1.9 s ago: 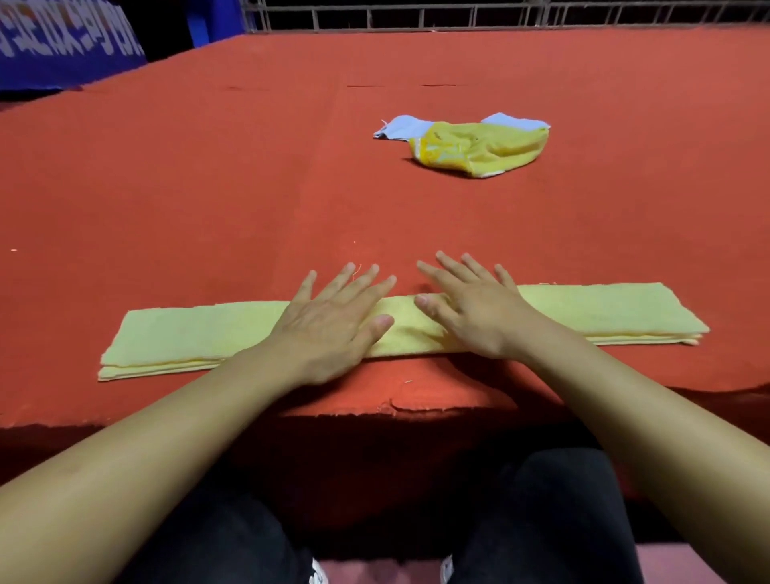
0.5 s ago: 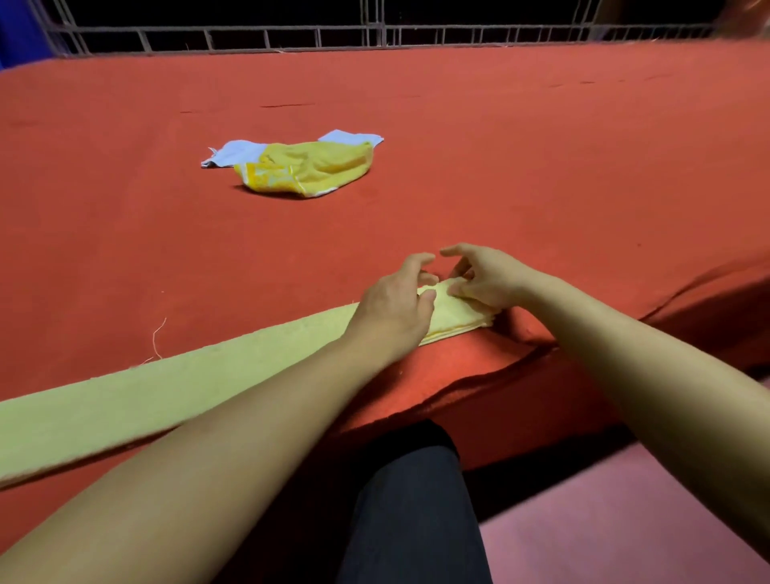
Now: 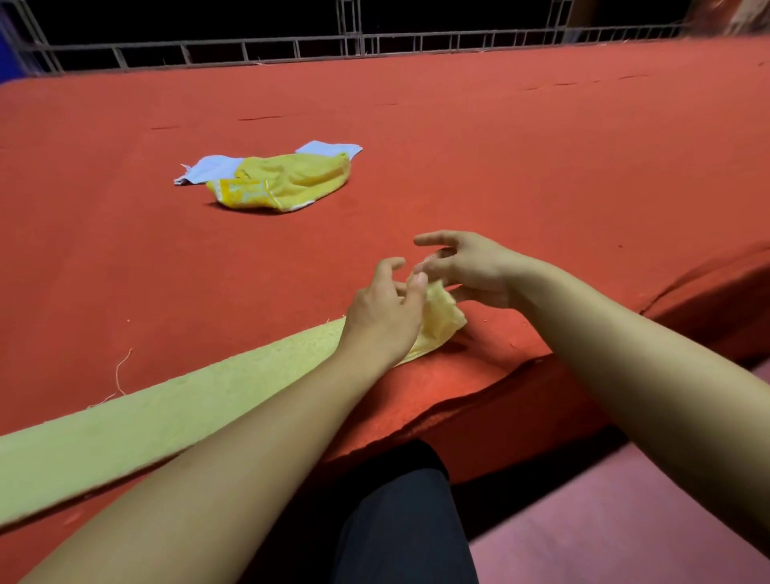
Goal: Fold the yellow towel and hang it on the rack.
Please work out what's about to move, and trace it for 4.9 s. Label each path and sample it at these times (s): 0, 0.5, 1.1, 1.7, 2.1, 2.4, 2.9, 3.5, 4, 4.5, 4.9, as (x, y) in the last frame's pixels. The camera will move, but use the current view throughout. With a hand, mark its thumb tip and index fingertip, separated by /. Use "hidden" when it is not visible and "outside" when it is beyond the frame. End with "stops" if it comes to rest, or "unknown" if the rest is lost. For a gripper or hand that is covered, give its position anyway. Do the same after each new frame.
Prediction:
plain pale yellow towel: (168, 415) (62, 455) outside outside outside outside outside outside outside outside hidden
left hand: (430, 269)/(408, 256) (326, 300)/(295, 239) outside outside outside outside outside (154, 379)/(156, 357) (166, 372)/(176, 347) outside unknown
right hand: (417, 271)/(410, 245) (314, 267)/(295, 228) outside outside outside outside (25, 463)/(55, 402) (202, 368)/(172, 331) (180, 376)/(167, 333) outside unknown

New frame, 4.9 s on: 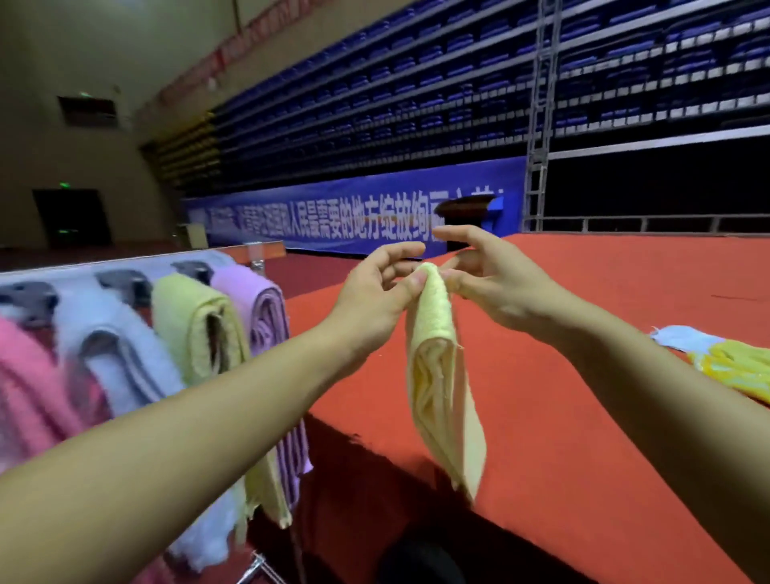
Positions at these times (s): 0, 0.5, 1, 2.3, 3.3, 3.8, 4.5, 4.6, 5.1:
plain pale yellow towel: (442, 379) outside outside outside hidden hidden hidden hidden hidden
bright yellow towel with patterned band: (740, 368) (740, 368) (740, 368) (740, 368) (740, 368) outside (724, 453) (710, 461) (633, 489)
left hand: (424, 275)/(428, 250) (142, 435)/(146, 404) outside (305, 296)/(314, 287) (677, 410)/(680, 399) (674, 407)/(678, 395) (648, 457)/(623, 440) (640, 463)/(621, 440) (605, 429)/(612, 381)
right hand: (435, 276)/(430, 235) (163, 435)/(146, 378) outside (327, 332)/(329, 305) (736, 408)/(744, 394) (769, 404)/(766, 384) (679, 512)/(682, 485) (665, 519)/(666, 490) (636, 432)/(632, 408)

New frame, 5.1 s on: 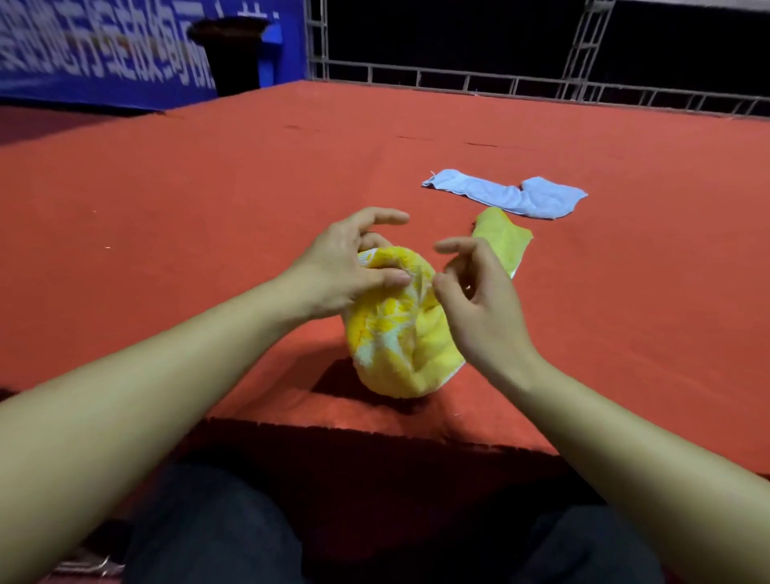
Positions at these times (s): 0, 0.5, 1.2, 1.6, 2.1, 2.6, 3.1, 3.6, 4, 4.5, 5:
bright yellow towel with patterned band: (436, 343) (418, 309) (401, 273) (400, 322) (386, 303) (374, 290) (367, 280) (419, 280) (414, 304) (419, 328) (489, 248)
left hand: (403, 283)/(408, 223) (377, 232)/(352, 157) (318, 174)/(305, 130) (278, 216)/(268, 193) (272, 238)/(264, 218) (343, 234)/(341, 216) (472, 302)/(466, 268) (465, 250)/(482, 215) (426, 286)/(456, 251) (423, 328)/(445, 297) (407, 167)/(425, 125)
right hand: (434, 279)/(431, 251) (387, 239)/(386, 182) (399, 257)/(401, 248) (365, 248)/(362, 226) (338, 251)/(341, 210) (427, 239)/(434, 210) (504, 261)/(527, 242) (493, 279)/(512, 212) (547, 306)/(549, 238) (563, 367)/(554, 311) (612, 203)/(644, 149)

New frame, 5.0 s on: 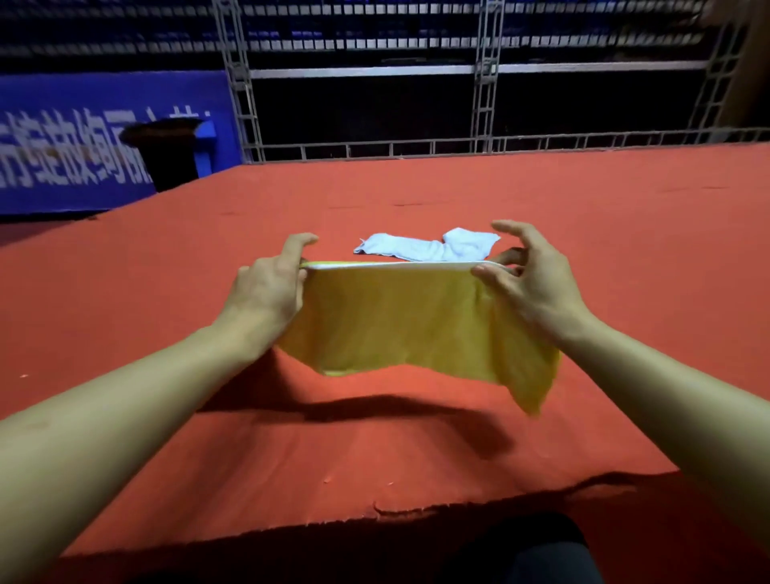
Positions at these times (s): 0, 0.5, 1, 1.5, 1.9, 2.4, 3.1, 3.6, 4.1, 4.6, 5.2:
bright yellow towel with patterned band: (391, 319) (395, 382) (377, 373) (377, 297) (379, 373) (397, 383) (433, 380) (426, 370) (469, 379) (474, 391) (475, 395)
left hand: (303, 264)/(312, 228) (323, 342)/(324, 283) (288, 314)/(287, 278) (310, 335)/(326, 295) (349, 370)/(353, 354) (455, 332)/(457, 317) (504, 322)/(512, 305) (524, 285)/(528, 267) (552, 316)/(547, 303) (573, 328)/(562, 312) (566, 321)/(563, 311)
right hand: (475, 268)/(487, 225) (483, 325)/(476, 294) (472, 326)/(462, 286) (490, 303)/(492, 256) (518, 371)/(515, 333) (527, 347)/(535, 317) (529, 345)/(540, 313) (556, 347)/(564, 325) (597, 366)/(617, 344) (594, 358)/(617, 346) (606, 357)/(620, 347)

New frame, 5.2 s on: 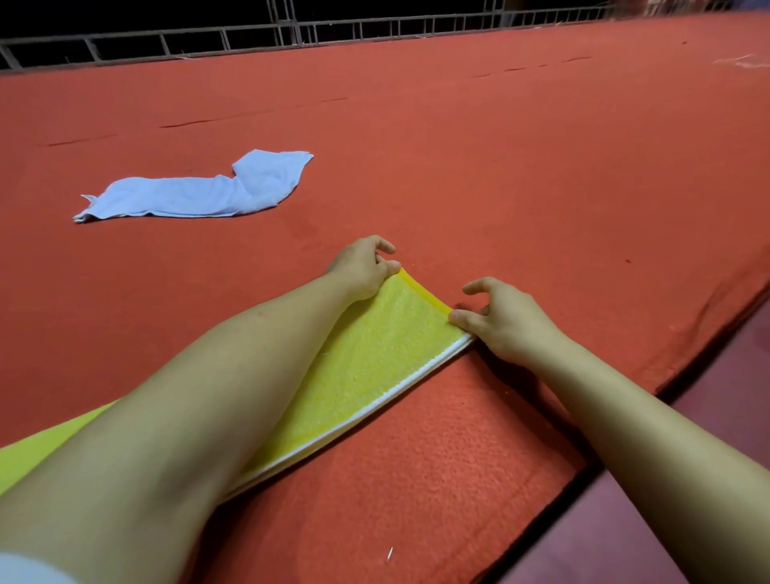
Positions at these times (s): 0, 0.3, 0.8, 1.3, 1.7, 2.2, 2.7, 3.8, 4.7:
bright yellow towel with patterned band: (295, 421) (293, 430) (123, 483) (93, 481) (44, 479) outside outside outside outside
left hand: (398, 265)/(393, 252) (395, 261)/(384, 243) (100, 460)/(103, 429) outside outside outside outside outside outside
right hand: (448, 313)/(462, 290) (457, 325)/(471, 294) (179, 443)/(185, 404) outside outside outside outside outside outside

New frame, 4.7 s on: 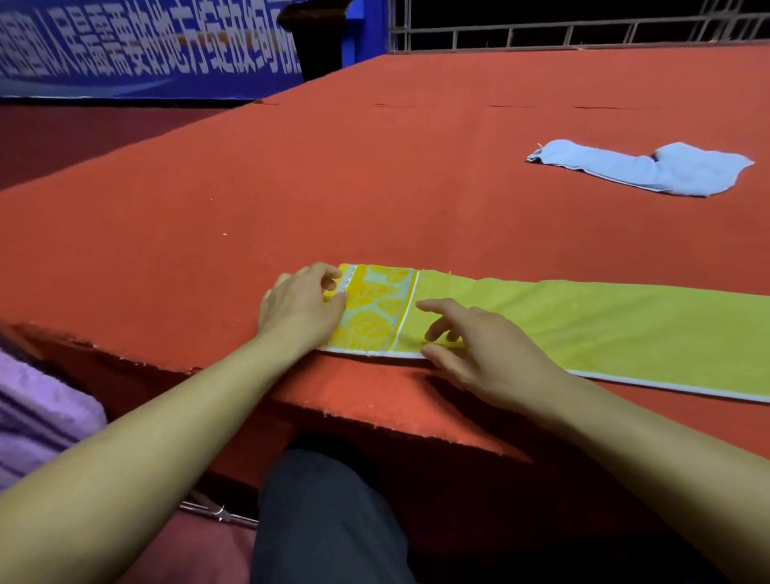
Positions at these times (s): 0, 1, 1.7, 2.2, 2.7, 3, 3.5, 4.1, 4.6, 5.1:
bright yellow towel with patterned band: (577, 331) (554, 322) (577, 325) (577, 329) (560, 333) (558, 331) (572, 331) stops
left hand: (342, 288)/(336, 270) (366, 253)/(365, 240) (519, 320)/(531, 313) (539, 324)/(543, 315) (510, 281)/(511, 268) (508, 268)/(509, 265) (584, 317)/(571, 282) (608, 347)/(587, 300) (575, 325)/(541, 285) (638, 295)/(623, 274)
right hand: (419, 348)/(413, 300) (576, 350)/(567, 316) (662, 344)/(646, 311) (680, 362)/(668, 329) (629, 295)/(620, 272) (636, 272)/(622, 261) (590, 317)/(586, 288) (711, 321)/(712, 294) (764, 321)/(768, 300) outside

